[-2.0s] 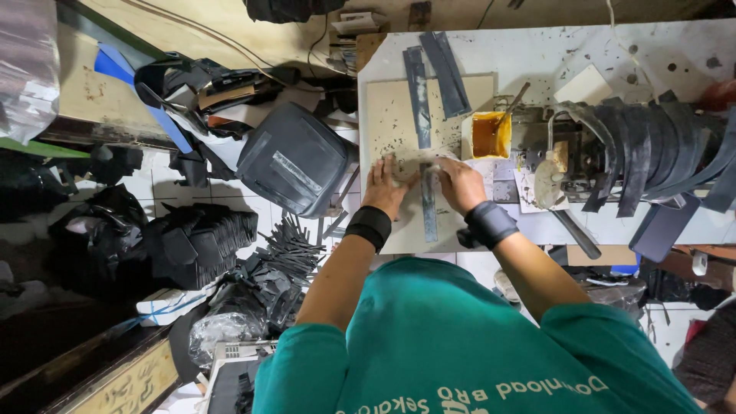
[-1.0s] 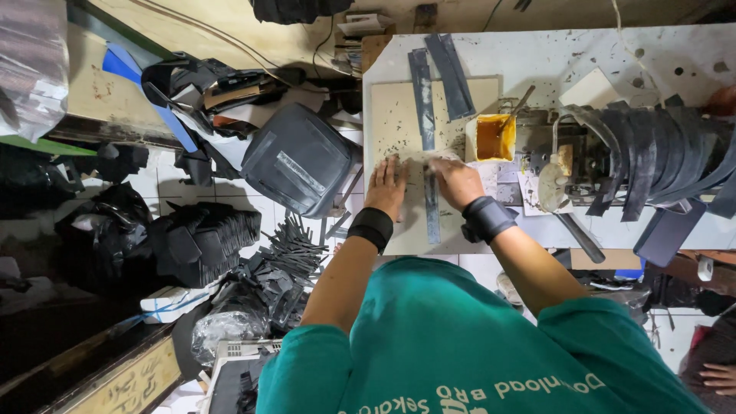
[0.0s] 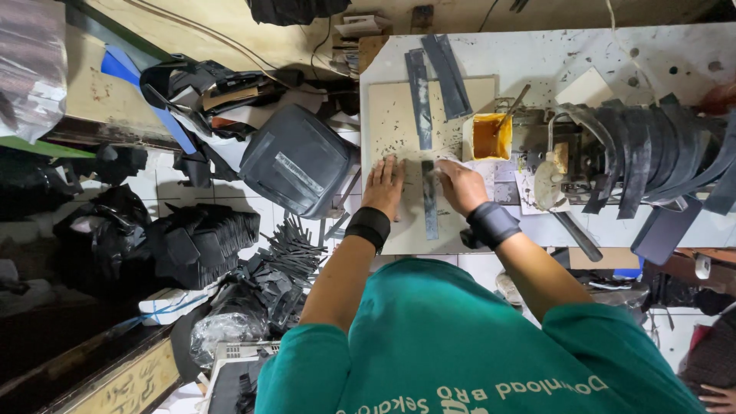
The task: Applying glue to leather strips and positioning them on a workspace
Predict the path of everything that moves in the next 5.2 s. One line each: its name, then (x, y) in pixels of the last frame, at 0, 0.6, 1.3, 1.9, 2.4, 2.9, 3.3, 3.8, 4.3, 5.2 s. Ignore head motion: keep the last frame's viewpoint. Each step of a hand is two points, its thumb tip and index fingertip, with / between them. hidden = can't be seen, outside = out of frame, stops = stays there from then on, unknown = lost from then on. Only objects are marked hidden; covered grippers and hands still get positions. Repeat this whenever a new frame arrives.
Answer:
small glue brush: (436, 170) (472, 176) (494, 132) (499, 139) (448, 185) (432, 174) (433, 191) (443, 205) (438, 190) (436, 172)
right hand: (440, 176)/(436, 166) (474, 183)/(467, 169) (494, 132)/(494, 124) (500, 136)/(503, 129) (453, 184)/(450, 175) (434, 181)/(429, 171) (434, 193)/(430, 185) (443, 207)/(438, 197) (440, 197)/(436, 190) (436, 175)/(436, 172)

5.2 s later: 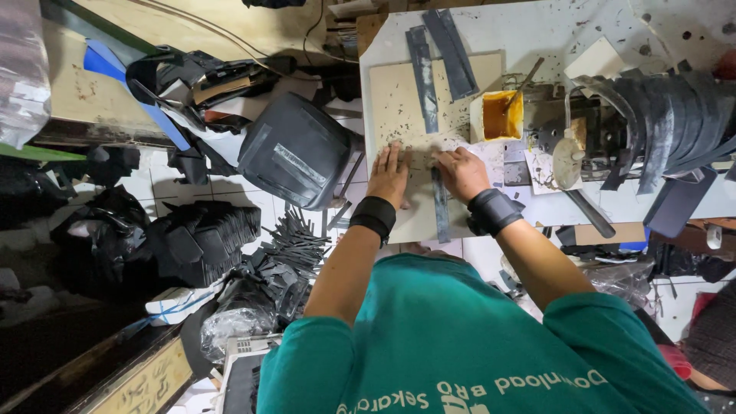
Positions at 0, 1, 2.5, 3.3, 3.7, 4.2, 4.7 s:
small glue brush: (436, 161) (444, 213) (457, 178) (442, 196) (450, 196) (454, 193) (462, 184)
dark leather strip: (439, 205) (447, 235) stops
left hand: (404, 206)/(407, 150) (405, 206)/(408, 149) (406, 206)/(409, 149) (405, 205)/(409, 149) (406, 205)/(409, 149) (406, 205)/(409, 149) (423, 188)/(422, 150)
right hand: (436, 164)/(436, 161) (450, 215)/(443, 209) (458, 181)/(455, 172) (445, 199)/(440, 189) (454, 195)/(452, 189) (463, 189)/(461, 182) (470, 182)/(469, 175)

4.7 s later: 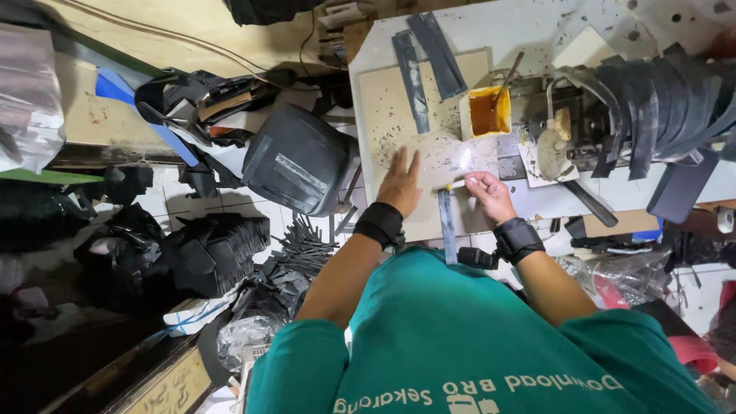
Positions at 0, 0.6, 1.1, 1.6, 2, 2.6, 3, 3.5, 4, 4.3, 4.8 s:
small glue brush: (458, 184) (466, 181) (471, 176) (483, 158) (493, 114) (490, 110) (456, 151) (407, 158) (409, 187) (422, 204) (426, 204)
dark leather strip: (447, 227) (452, 223) (449, 225) (409, 180) stops
left hand: (420, 190)/(416, 152) (441, 201)/(438, 186) (439, 196)/(440, 190) (388, 157)/(394, 139) (383, 161)/(392, 139) (379, 171)/(386, 148) (383, 173)/(389, 150) (381, 169)/(389, 149) stops
right hand: (466, 181)/(465, 174) (475, 177)/(474, 173) (479, 172)/(478, 168) (493, 157)/(493, 150) (498, 120)/(500, 111) (493, 112)/(492, 105) (465, 149)/(461, 145) (407, 161)/(404, 153) (412, 188)/(412, 187) (424, 201)/(422, 199) (422, 201)/(423, 201)

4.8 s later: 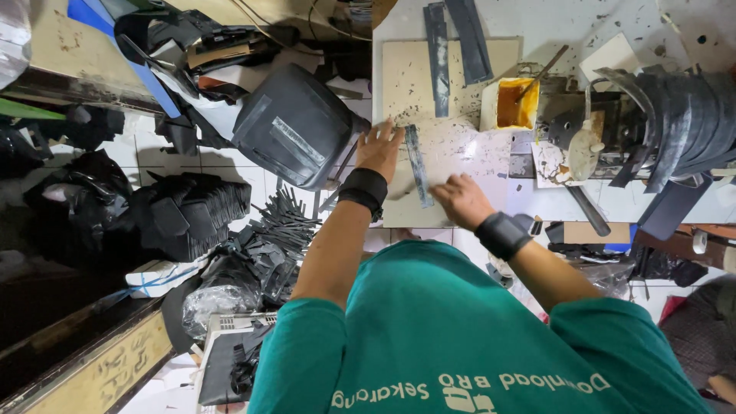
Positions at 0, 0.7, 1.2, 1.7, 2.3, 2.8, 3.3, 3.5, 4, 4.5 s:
small glue brush: (435, 194) (429, 190) (412, 144) (425, 169) (439, 196) (455, 189) (450, 187) (435, 185) (394, 175) (408, 165)
dark leather strip: (419, 166) (419, 166) (419, 166) (419, 166) (417, 163) (415, 156) (409, 155) (380, 155) (257, 161) (276, 149)
left hand: (391, 149)/(402, 129) (388, 152)/(403, 130) (388, 152)/(400, 130) (386, 155)/(401, 131) (405, 137)/(401, 125) (404, 127)/(401, 113) (399, 135)/(388, 118) (369, 147)/(362, 127) (257, 162)/(249, 149) (271, 148)/(269, 141)
right hand: (432, 191)/(432, 190) (430, 188)/(431, 188) (414, 145)/(412, 146) (427, 171)/(426, 170) (442, 198)/(440, 191) (461, 188)/(459, 181) (455, 188)/(453, 180) (442, 186)/(439, 178) (399, 173)/(397, 168) (414, 162)/(414, 157)

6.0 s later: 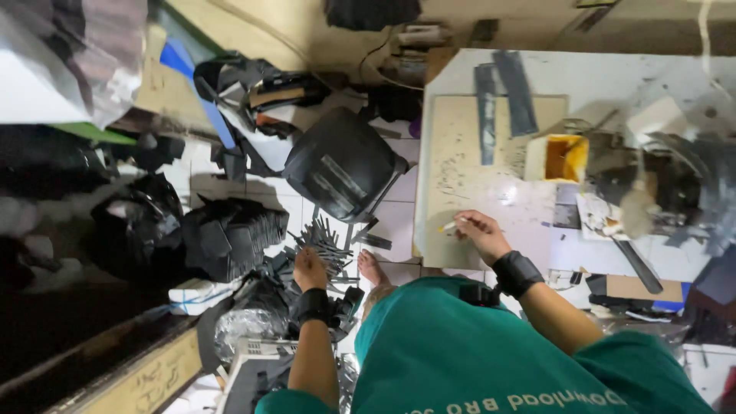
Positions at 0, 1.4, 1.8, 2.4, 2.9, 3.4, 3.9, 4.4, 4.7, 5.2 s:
small glue brush: (454, 224) (515, 232) (514, 232) (514, 232) (516, 235) (514, 238) (516, 232) (513, 234) stops
dark leather strip: (486, 130) (486, 130) (486, 130) (486, 130) (486, 130) (486, 130) (486, 130) (485, 129) (476, 132) (457, 180)
left hand: (310, 251)/(311, 247) (488, 231)/(477, 189) (477, 272)/(471, 228) (471, 277)/(464, 235) (471, 247)/(467, 211) (478, 250)/(468, 213) (477, 241)/(481, 215) (494, 185)/(501, 157) (476, 185)/(483, 162) (457, 217)/(469, 200)
right hand: (459, 223)/(457, 216) (531, 229)/(528, 223) (531, 231)/(527, 225) (529, 231)/(527, 225) (529, 235)/(528, 229) (527, 237)/(526, 230) (530, 232)/(531, 225) (527, 234)/(526, 226) stops

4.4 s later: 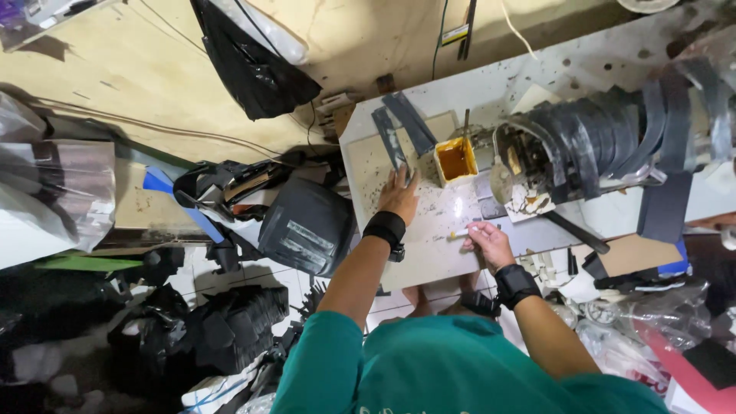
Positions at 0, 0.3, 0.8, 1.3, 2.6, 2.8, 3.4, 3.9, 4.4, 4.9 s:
small glue brush: (460, 233) (459, 236) (459, 238) (460, 225) (456, 163) (456, 164) (438, 191) (408, 181) (402, 180) (411, 211)
dark leather strip: (396, 154) (399, 160) (396, 203) (406, 219) stops
left hand: (416, 196)/(415, 172) (414, 202)/(413, 181) (405, 235)/(411, 216) (413, 251)/(412, 233) (394, 237)/(386, 203) (390, 247)/(380, 201) (384, 247)/(381, 207) (385, 252)/(383, 207) (380, 238)/(382, 209) (386, 253)/(382, 209)
right hand: (471, 229)/(470, 223) (469, 231)/(467, 224) (470, 232)/(468, 226) (471, 221)/(470, 214) (455, 164)/(455, 159) (458, 163)/(456, 159) (432, 195)/(428, 186) (411, 180)/(408, 175) (406, 178)/(402, 172) (416, 211)/(410, 205)

